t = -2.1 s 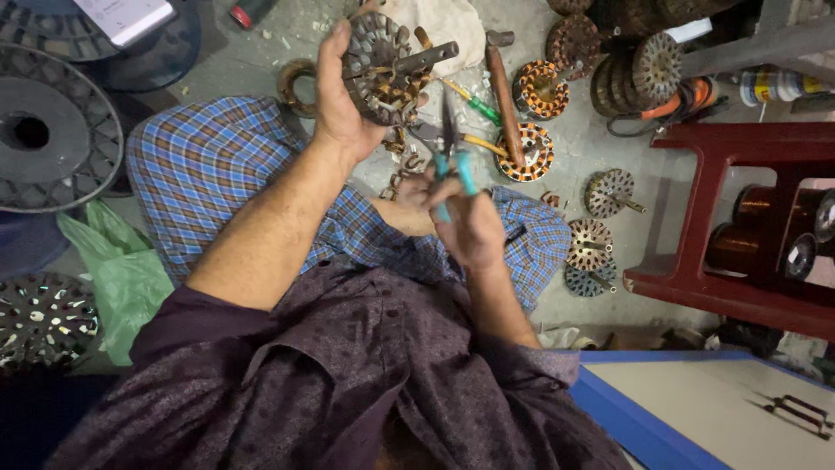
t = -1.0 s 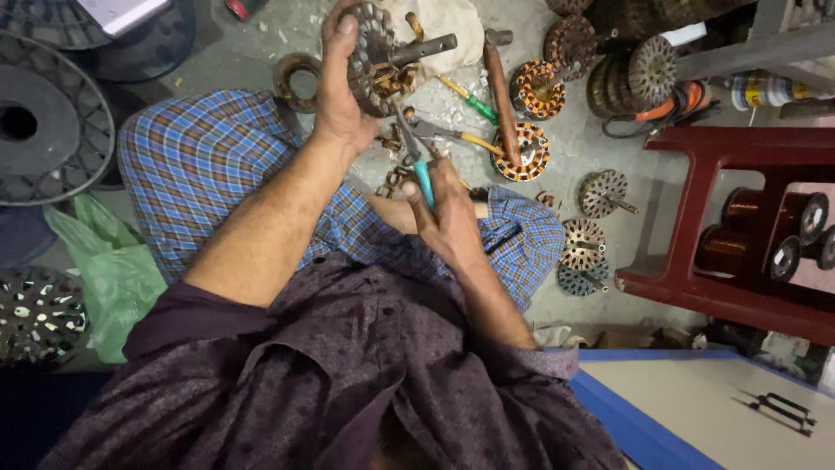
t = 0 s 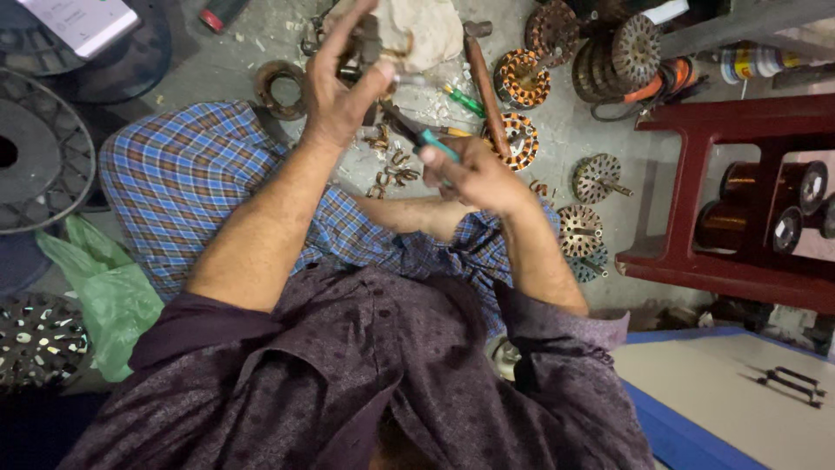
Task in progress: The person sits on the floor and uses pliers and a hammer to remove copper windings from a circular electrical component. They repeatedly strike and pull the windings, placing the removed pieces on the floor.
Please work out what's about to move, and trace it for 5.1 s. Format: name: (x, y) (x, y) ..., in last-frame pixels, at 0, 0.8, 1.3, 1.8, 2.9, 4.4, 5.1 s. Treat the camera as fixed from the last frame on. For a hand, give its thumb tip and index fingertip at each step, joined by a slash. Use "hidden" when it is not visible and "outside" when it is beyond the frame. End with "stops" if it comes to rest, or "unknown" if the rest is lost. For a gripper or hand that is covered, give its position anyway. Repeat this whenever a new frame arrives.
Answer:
round metal stator with shaft: (361, 55) (342, 57) (354, 56) (353, 52) (363, 63) (361, 62) (308, 70)
teal-handled needle-nose pliers: (423, 137) (455, 134) (432, 138) (417, 135) (448, 127) (507, 121) (438, 132)
left hand: (385, 73)/(370, 4) (291, 23)/(327, 9) (303, 18)/outside (334, 34)/(338, 1) (308, 15)/(372, 17) (330, 13)/(361, 18) (282, 21)/(283, 24)
right hand: (429, 154)/(439, 183) (431, 153)/(442, 155) (427, 174)/(432, 142) (394, 160)/(409, 136) (456, 159)/(448, 128) (474, 140)/(484, 121) (454, 154)/(450, 138)

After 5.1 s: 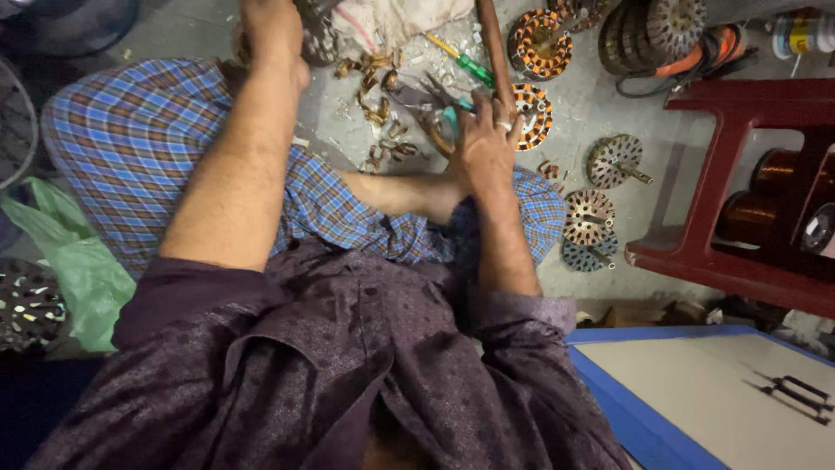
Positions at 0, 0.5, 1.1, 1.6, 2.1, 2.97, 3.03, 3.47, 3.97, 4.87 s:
round metal stator with shaft: (308, 29) (277, 7) outside outside outside hidden hidden hidden hidden hidden
teal-handled needle-nose pliers: (449, 104) (429, 80) stops
bunch of copper winding scraps: (380, 115) (380, 115) (354, 44) (420, 81) (439, 27) (438, 58) (437, 60) (419, 66) (393, 105) (374, 133)
left hand: outside outside (301, 14)/outside (372, 57)/(375, 64) (366, 22)/(366, 31) (380, 40)/(378, 34) (378, 39)/(374, 34) (348, 19)/(348, 18) unknown
right hand: (464, 130)/(460, 112) (400, 108)/(399, 63) (342, 69)/(350, 34) (386, 91)/(396, 76) (412, 47)/(414, 20) (383, 57)/(388, 48) (386, 56)/(389, 48) (389, 64)/(393, 53) (404, 154)/(387, 129) (384, 139)/(382, 132)

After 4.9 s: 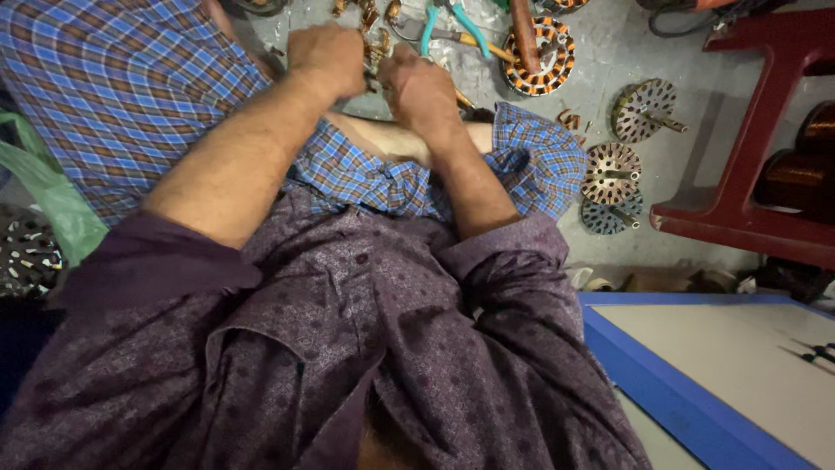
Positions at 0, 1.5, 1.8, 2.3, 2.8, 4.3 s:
bunch of copper winding scraps: (370, 65) (317, 2) (349, 22) outside outside outside
left hand: (352, 76)/(349, 55) outside outside outside outside outside
right hand: (391, 84)/(389, 76) (386, 54)/(384, 36) (422, 13)/(422, 1) outside (416, 12)/outside outside

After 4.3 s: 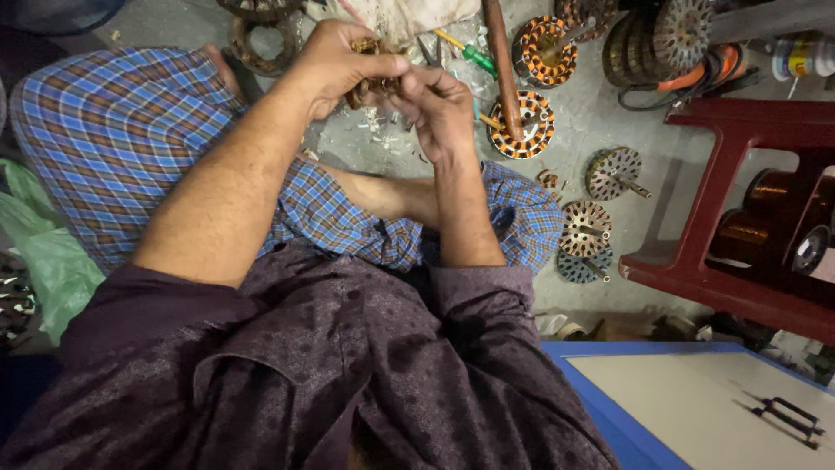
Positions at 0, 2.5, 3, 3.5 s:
bunch of copper winding scraps: (376, 73) hidden (221, 32) (52, 52)
right hand: (412, 74)/(409, 71) (446, 45)/(452, 49) (571, 121)/(574, 111) (476, 96)/(481, 79)

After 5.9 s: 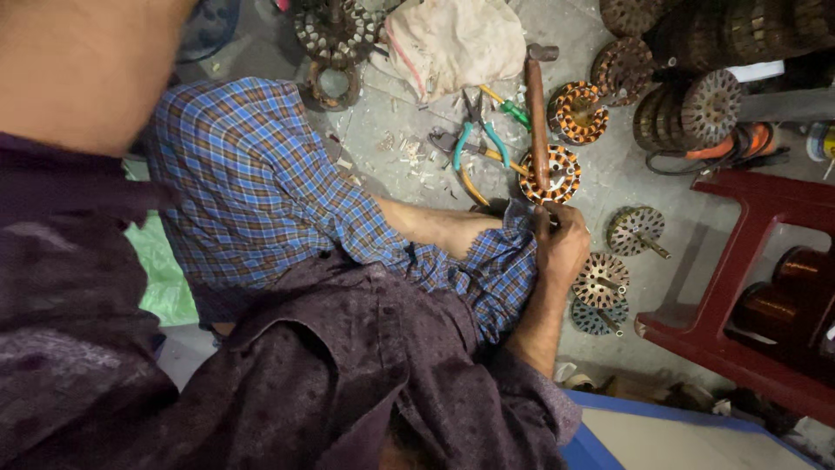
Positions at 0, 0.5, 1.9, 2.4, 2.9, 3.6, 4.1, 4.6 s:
round metal stator with shaft: (337, 29) (337, 29) (337, 29) (337, 29) (337, 29) (337, 29) (348, 30) (411, 80)
left hand: (257, 7)/outside (401, 28)/outside unknown

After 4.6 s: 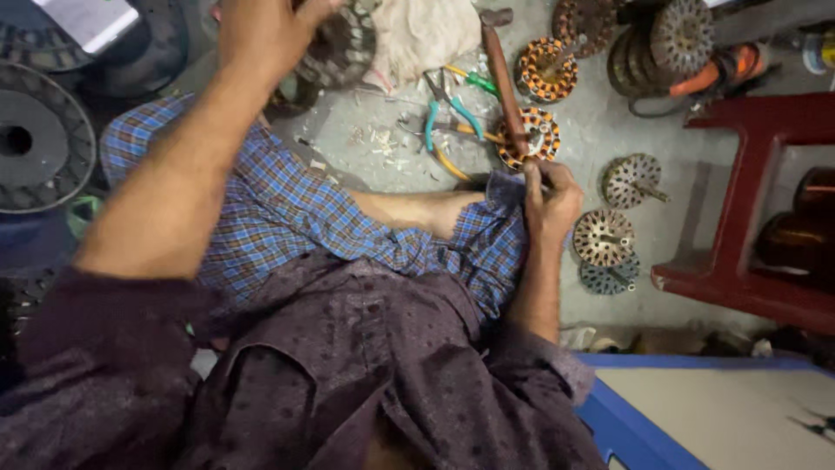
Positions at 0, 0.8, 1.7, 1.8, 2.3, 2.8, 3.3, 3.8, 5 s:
round metal stator with shaft: (333, 43) (394, 126) (390, 120) (388, 120) (384, 120) (380, 118) stops
left hand: (335, 10)/(318, 4) (363, 96)/(366, 97) (369, 98)/(372, 97) (368, 97)/(371, 96) (360, 99)/(362, 94) (354, 90)/(360, 91) (361, 88)/(365, 92) (351, 104)/(363, 93) (363, 84)/(370, 87)
right hand: (526, 165)/(533, 161) (381, 147)/(404, 113) (390, 114)/(391, 106) (389, 117)/(389, 108) (383, 122)/(382, 104) (383, 114)/(384, 98) (386, 112)/(386, 105) (383, 108)/(386, 108) (383, 114)/(385, 99)

